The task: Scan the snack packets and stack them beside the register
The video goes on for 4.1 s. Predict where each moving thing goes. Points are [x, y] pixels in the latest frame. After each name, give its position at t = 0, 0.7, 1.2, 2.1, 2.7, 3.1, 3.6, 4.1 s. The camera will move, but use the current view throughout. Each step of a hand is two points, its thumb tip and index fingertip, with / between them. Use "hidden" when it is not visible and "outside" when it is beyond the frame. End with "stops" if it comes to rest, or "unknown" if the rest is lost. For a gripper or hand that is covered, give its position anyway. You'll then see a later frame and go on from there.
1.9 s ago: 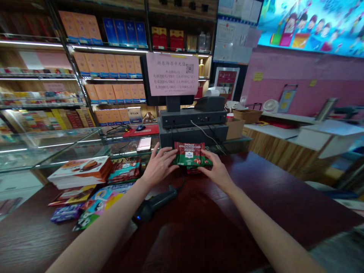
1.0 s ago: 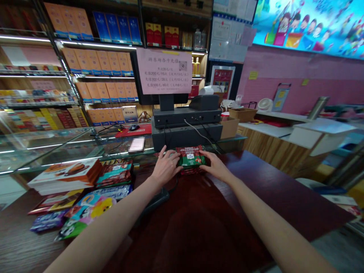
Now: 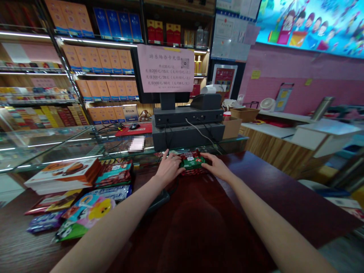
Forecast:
left hand: [185, 169]/[182, 165] [183, 168]/[179, 165] [173, 166]/[172, 165] [143, 167]/[145, 166] [125, 172]/[128, 168] [113, 175]/[117, 170] [106, 179]/[109, 174] [98, 181]/[102, 175]
right hand: [202, 164]/[199, 154] [203, 164]/[201, 154] [201, 162]/[197, 154] [177, 166]/[172, 158] [161, 171]/[156, 163] [152, 174]/[146, 166] [138, 178]/[132, 171] [127, 181]/[122, 173]

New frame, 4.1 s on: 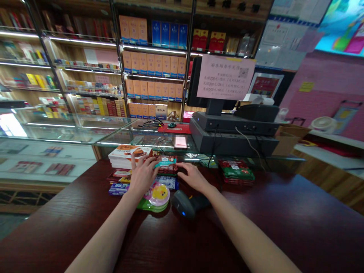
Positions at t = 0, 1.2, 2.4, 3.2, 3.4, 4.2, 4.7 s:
teal and red snack packet: [166, 162] [169, 165] [170, 167] [170, 167] [171, 167] [174, 163] [179, 162]
left hand: [159, 167]/[160, 162] [159, 170]/[160, 165] [160, 172]/[162, 170] [160, 173]/[162, 171] [161, 173]/[162, 170] [160, 170]/[165, 165] [166, 172]/[170, 163]
right hand: [179, 173]/[174, 165] [182, 180]/[177, 171] [182, 180]/[177, 170] [183, 181]/[178, 168] [183, 182]/[179, 169] [187, 180]/[182, 165] [193, 179]/[190, 163]

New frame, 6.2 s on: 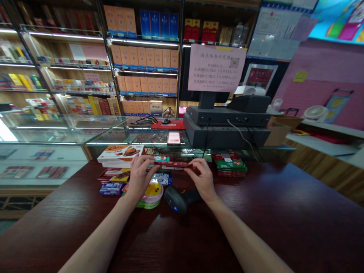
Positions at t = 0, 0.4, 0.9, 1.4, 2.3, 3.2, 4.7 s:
teal and red snack packet: [172, 164] [172, 166] [172, 165] [172, 163] [169, 163] [158, 160] [155, 158]
black handheld barcode scanner: [181, 199] [181, 199] [181, 199] [181, 199] [181, 199] [181, 199] [188, 176]
left hand: [157, 165]/[156, 165] [157, 164]/[154, 156] [158, 165]/[164, 154] [165, 176]/[164, 151] [160, 174]/[163, 154] [154, 170]/[155, 151] [150, 168]/[150, 150]
right hand: [187, 167]/[188, 170] [184, 168]/[186, 169] [183, 166]/[185, 166] [184, 164]/[186, 164] [184, 165]/[182, 161] [188, 184]/[183, 175] [195, 191]/[188, 174]

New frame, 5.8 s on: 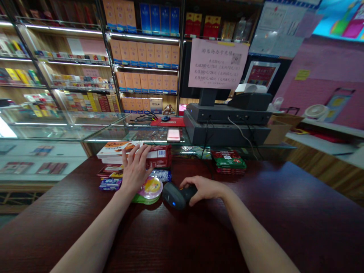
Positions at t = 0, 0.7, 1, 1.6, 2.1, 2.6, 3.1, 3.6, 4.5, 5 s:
teal and red snack packet: [155, 155] [156, 155] [157, 155] [168, 160] [170, 162] [170, 162] [172, 162] [172, 162] [171, 160] [176, 159]
left hand: [150, 165]/[150, 146] [151, 165]/[151, 146] [152, 165]/[152, 146] [160, 169]/[163, 150] [161, 171]/[164, 152] [160, 170]/[163, 151] [162, 171]/[164, 152] [156, 165]/[164, 155] [154, 164]/[158, 166] [157, 167]/[164, 166]
right hand: [190, 208]/[180, 191] [191, 210]/[179, 191] [185, 189]/[179, 182] [182, 169]/[180, 163] [183, 168]/[185, 171] [182, 168]/[184, 171] [184, 166]/[185, 170] [187, 163]/[187, 165] [182, 175]/[185, 157] [187, 174]/[188, 157]

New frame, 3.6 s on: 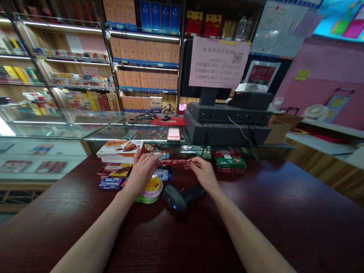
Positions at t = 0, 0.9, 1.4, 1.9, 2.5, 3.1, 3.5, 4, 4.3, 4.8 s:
teal and red snack packet: [172, 162] [172, 159] [176, 159] [189, 158] [217, 157] [230, 155] stops
left hand: [156, 164]/[164, 155] [154, 163]/[158, 165] [158, 166]/[164, 165] [168, 165]/[176, 165] [201, 161]/[203, 162] [219, 159]/[218, 160] [219, 160]/[219, 161] stops
right hand: [187, 162]/[187, 164] [183, 174]/[186, 156] [187, 173]/[188, 157] [200, 173]/[201, 158] [228, 171]/[229, 157] [240, 168]/[240, 154] [241, 166]/[240, 154] [241, 166]/[239, 154] [240, 165]/[238, 154] [240, 163]/[237, 151]

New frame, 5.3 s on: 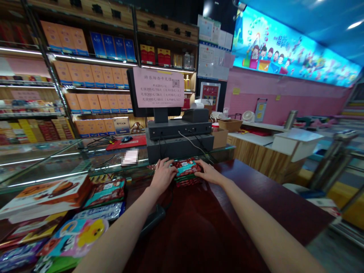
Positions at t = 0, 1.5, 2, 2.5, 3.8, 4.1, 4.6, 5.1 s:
teal and red snack packet: [106, 193] [106, 193] [106, 193] [106, 193] [106, 193] [108, 191] [115, 193] [117, 194]
left hand: [175, 173]/[177, 173] [138, 182]/[141, 178] [118, 193]/[122, 185] [103, 198]/[106, 189] [93, 207]/[100, 200] [94, 206]/[101, 200] [95, 207]/[103, 199] [98, 208]/[105, 202]
right hand: [195, 173]/[193, 162] [168, 185]/[162, 169] [147, 195]/[140, 179] [130, 203]/[124, 185] [113, 208]/[115, 192] [118, 207]/[118, 192] [127, 206]/[126, 194] [130, 205]/[129, 196]

